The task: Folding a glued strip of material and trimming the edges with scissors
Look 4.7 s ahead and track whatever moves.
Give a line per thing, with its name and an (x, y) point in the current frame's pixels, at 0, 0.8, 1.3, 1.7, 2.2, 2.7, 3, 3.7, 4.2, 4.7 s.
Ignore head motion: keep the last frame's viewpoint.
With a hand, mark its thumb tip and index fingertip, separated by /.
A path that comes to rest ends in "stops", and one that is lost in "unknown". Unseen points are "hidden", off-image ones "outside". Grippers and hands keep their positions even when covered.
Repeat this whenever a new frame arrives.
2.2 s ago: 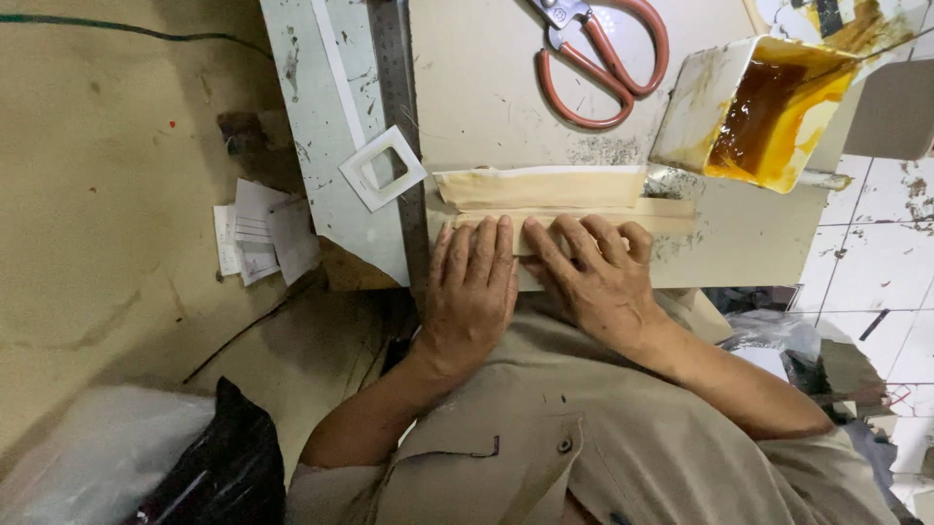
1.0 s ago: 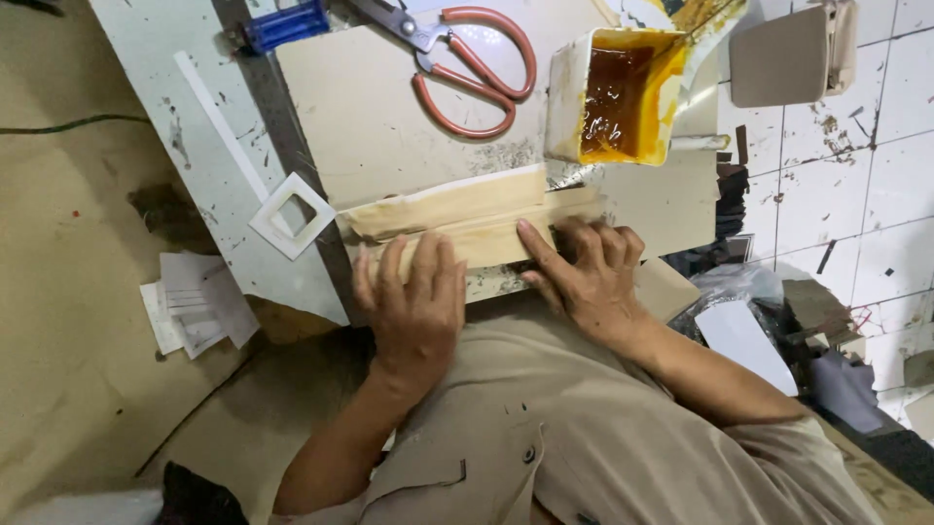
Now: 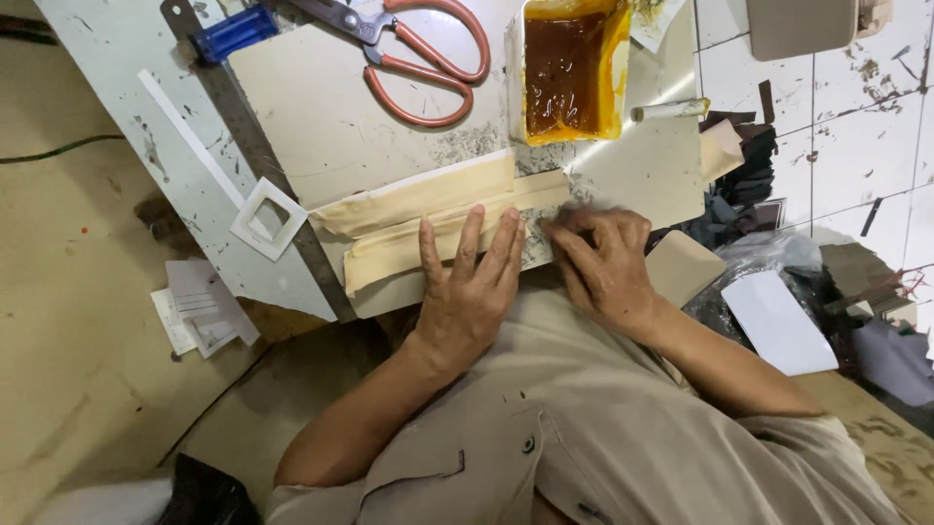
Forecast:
beige zippered fabric strip: (438, 222) (453, 220) (461, 220) (448, 274) (417, 286) (437, 284) (436, 280) (428, 257) (430, 252) (433, 241)
red-handled scissors: (376, 32) (376, 32) (376, 32) (376, 32) (376, 32) (376, 32) (376, 32) (388, 44) (398, 118) (577, 379)
left hand: (514, 260)/(525, 226) (439, 219)/(435, 176) (473, 198)/(469, 185) (479, 229)/(475, 239) (367, 308)/(354, 290) (338, 243)/(349, 233) (349, 249)/(358, 237) (351, 244)/(351, 229) (461, 336)/(470, 319) (474, 323)/(484, 310)
right hand: (555, 250)/(542, 230) (540, 242)/(512, 215) (546, 253)/(529, 228) (502, 238)/(499, 229) (386, 225)/(350, 201) (362, 258)/(364, 245) (368, 242)/(369, 239) (446, 106)/(394, 48) (405, 164)/(396, 115) (615, 404)/(565, 377)

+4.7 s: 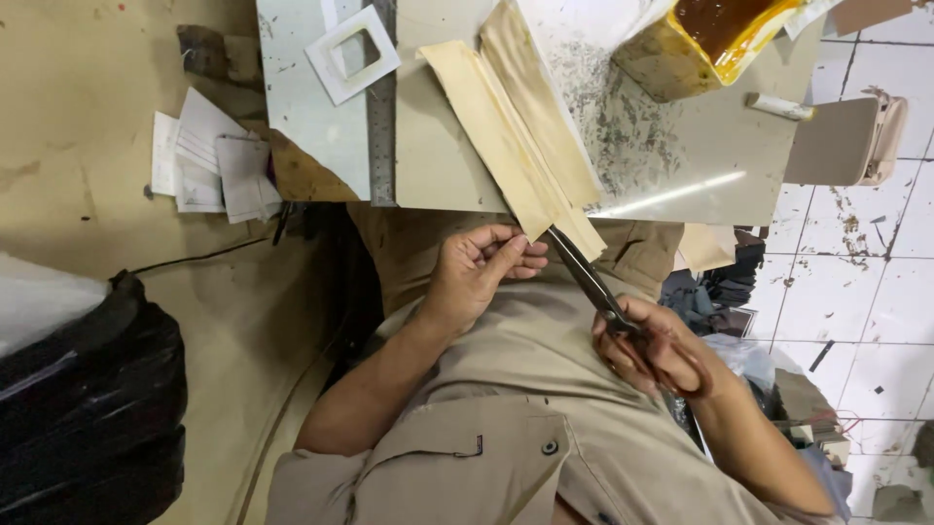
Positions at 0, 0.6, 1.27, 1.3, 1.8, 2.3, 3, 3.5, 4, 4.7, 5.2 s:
red-handled scissors: (622, 322) (618, 317) (634, 309) (640, 307) (574, 247) (569, 251) (563, 257) (586, 239) (578, 232) (647, 309) (632, 315)
left hand: (524, 239)/(532, 235) (533, 239)/(539, 238) (544, 238)/(550, 238) (543, 238)/(550, 238) (542, 242)/(548, 240) (546, 242)/(554, 241) (541, 247)/(549, 250) (547, 240)/(552, 236) (562, 238)/(568, 233) (554, 241)/(561, 240) (550, 245)/(558, 242)
right hand: (665, 350)/(594, 332) (674, 308)/(603, 330) (635, 342)/(609, 323) (613, 347)/(610, 318) (557, 262)/(569, 216) (565, 273)/(564, 227) (558, 267)/(555, 229) (561, 242)/(582, 217) (568, 260)/(577, 207) (711, 314)/(614, 335) (698, 308)/(606, 325)

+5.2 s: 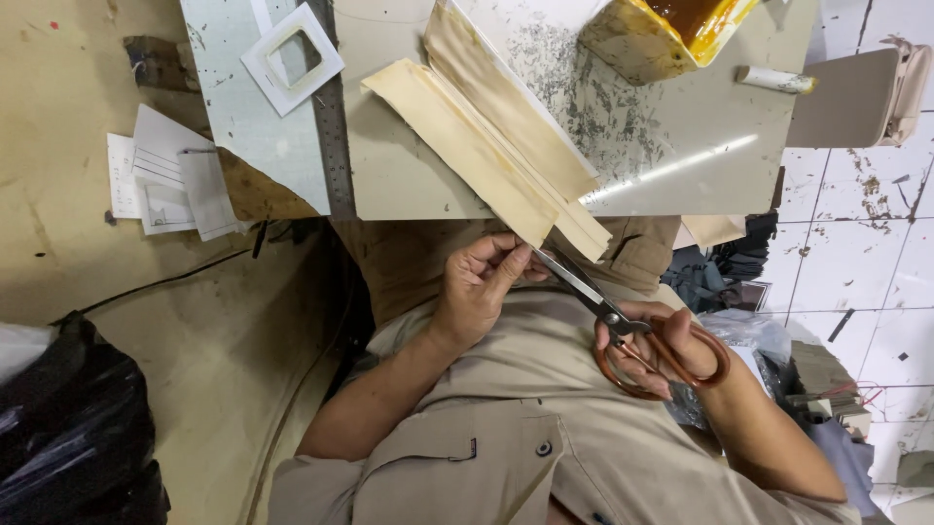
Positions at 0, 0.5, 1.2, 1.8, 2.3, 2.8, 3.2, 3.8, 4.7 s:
red-handled scissors: (617, 322) (621, 326) (628, 304) (543, 260) (559, 248) (537, 258) (551, 242) (624, 296) (605, 309)
right hand: (689, 313)/(593, 330) (697, 319)/(600, 335) (588, 309)/(602, 281) (544, 270)/(532, 240) (543, 257)/(555, 223) (559, 282)/(540, 235) (557, 270)/(550, 218) (636, 326)/(595, 306) (674, 296)/(579, 327)

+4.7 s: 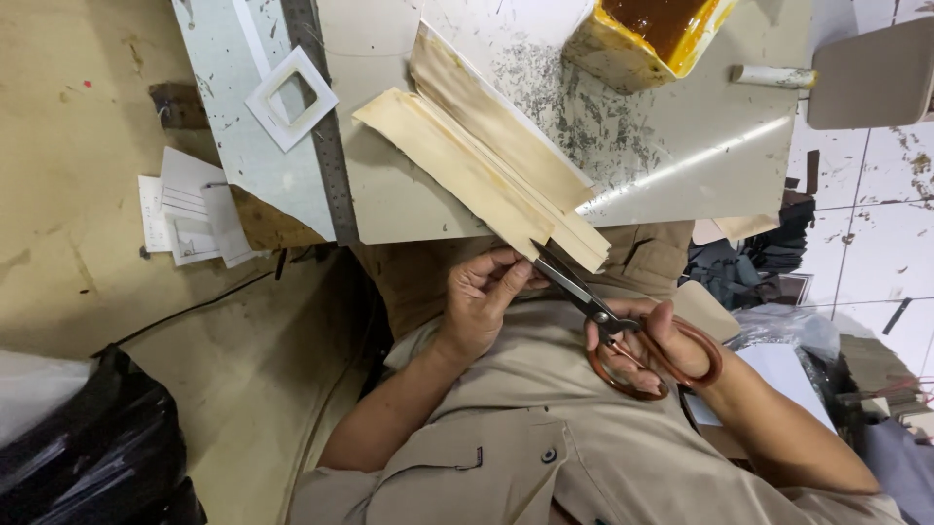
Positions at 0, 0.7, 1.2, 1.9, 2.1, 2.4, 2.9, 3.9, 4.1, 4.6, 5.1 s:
red-handled scissors: (607, 319) (609, 319) (616, 317) (614, 310) (610, 308) (609, 305) (620, 315) (607, 300) stops
left hand: (526, 267)/(533, 258) (530, 267)/(534, 258) (511, 254)/(521, 246) (513, 250)/(522, 250) (516, 250)/(523, 249) (517, 249)/(525, 250) (546, 263)/(525, 255) (533, 263)/(537, 270) (533, 265)/(535, 269) (526, 262)/(532, 266) (520, 264)/(526, 266)
right hand: (675, 305)/(583, 338) (667, 317)/(592, 349) (668, 309)/(597, 340) (670, 305)/(595, 338) (669, 299)/(591, 338) (667, 291)/(588, 328) (659, 317)/(594, 338) (623, 315)/(592, 332) (616, 313)/(596, 328) (601, 321)/(593, 325) (600, 312)/(586, 315)

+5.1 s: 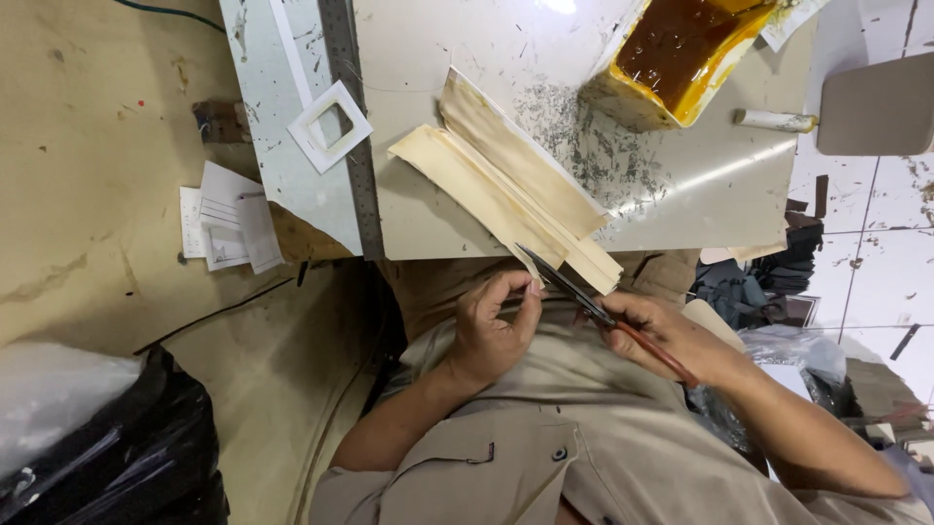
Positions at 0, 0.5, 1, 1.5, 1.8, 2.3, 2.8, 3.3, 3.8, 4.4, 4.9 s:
beige zippered fabric strip: (506, 190) (505, 188) (503, 186) (503, 182) (505, 182) (505, 178) (504, 175) (496, 163) (480, 146) (475, 139) (465, 136)
red-handled scissors: (607, 318) (598, 312) (593, 307) (579, 296) (577, 294) (562, 277) (546, 265) (533, 251) (527, 243) (526, 239) (509, 225)
left hand: (532, 285)/(537, 287) (525, 287)/(527, 288) (519, 283)/(521, 284) (515, 283)/(518, 286) (515, 283)/(518, 286) (510, 281)/(510, 285) (505, 281)/(505, 283) (499, 280)/(490, 289) (459, 207)/(445, 181) (425, 184)/(424, 177) (411, 176)/(413, 179)
right hand: (605, 331)/(592, 334) (592, 328)/(584, 312) (583, 334)/(583, 306) (570, 314)/(554, 286) (568, 316)/(556, 290) (542, 287)/(548, 286) (526, 273)/(538, 283) (513, 255)/(518, 269) (503, 251)/(535, 269) (499, 244)/(512, 265) (494, 236)/(496, 258)

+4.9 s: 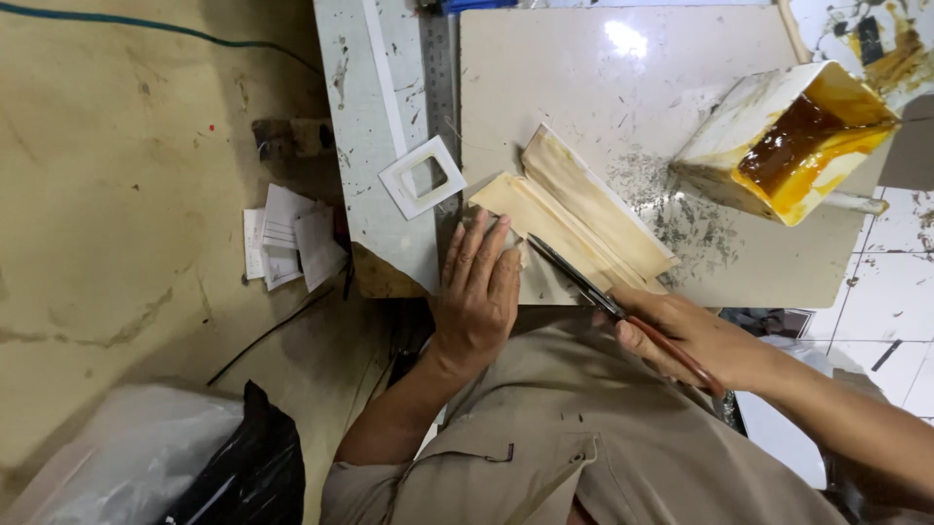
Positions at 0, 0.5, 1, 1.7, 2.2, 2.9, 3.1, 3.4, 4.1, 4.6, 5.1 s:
red-handled scissors: (617, 311) (605, 302) (602, 299) (594, 289) (591, 289) (577, 280) (575, 274) (573, 274) (569, 278) stops
left hand: (518, 252)/(516, 251) (518, 250)/(513, 245) (516, 257)/(512, 253) (509, 262)/(506, 258) (502, 272)/(502, 268) (499, 280)/(497, 274) (498, 282)/(498, 275) (497, 282)/(497, 276) (462, 211)/(466, 197) (460, 197)/(459, 195) (461, 198)/(459, 198)
right hand: (613, 329)/(594, 332) (582, 302)/(583, 316) (577, 304)/(578, 315) (581, 285)/(585, 313) (578, 289)/(579, 310) (567, 281)/(566, 302) (567, 270)/(568, 298) (551, 280)/(559, 296) (572, 277)/(571, 313) (579, 261)/(546, 308) (585, 257)/(548, 303)

